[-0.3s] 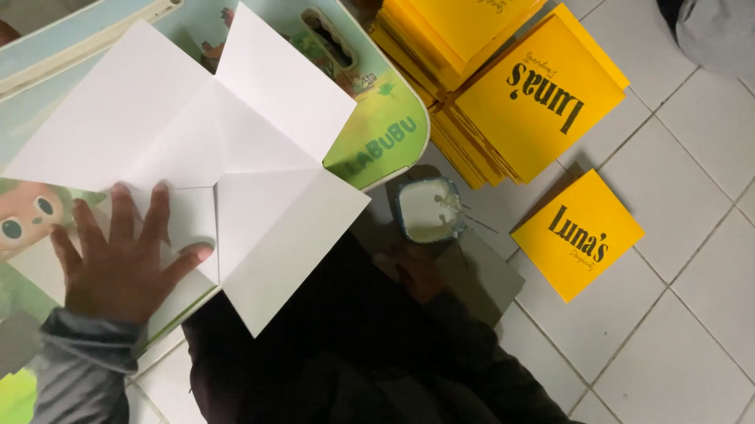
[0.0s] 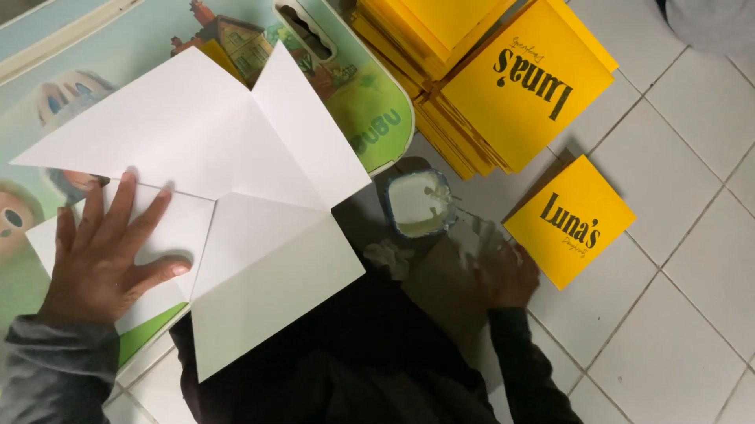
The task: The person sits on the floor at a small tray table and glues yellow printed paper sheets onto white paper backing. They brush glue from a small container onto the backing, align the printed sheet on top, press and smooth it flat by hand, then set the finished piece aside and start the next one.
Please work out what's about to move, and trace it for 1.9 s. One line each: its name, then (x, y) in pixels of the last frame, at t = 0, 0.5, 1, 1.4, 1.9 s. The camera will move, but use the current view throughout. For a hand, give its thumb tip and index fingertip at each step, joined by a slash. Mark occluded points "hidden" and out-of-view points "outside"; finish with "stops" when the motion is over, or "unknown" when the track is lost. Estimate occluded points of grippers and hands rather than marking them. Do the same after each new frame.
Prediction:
white folded paper bag with open flaps: (230, 203) (229, 201) (241, 229) (257, 244) (252, 241)
grey cardboard square: (454, 280) (465, 296) (383, 261) (256, 208) (223, 215)
left hand: (180, 271)/(161, 196) (206, 246)/(181, 199) (210, 258)/(186, 217) (150, 271)/(117, 239) (188, 265)/(131, 228)
right hand: (474, 267)/(501, 244) (528, 276)/(536, 278) unknown

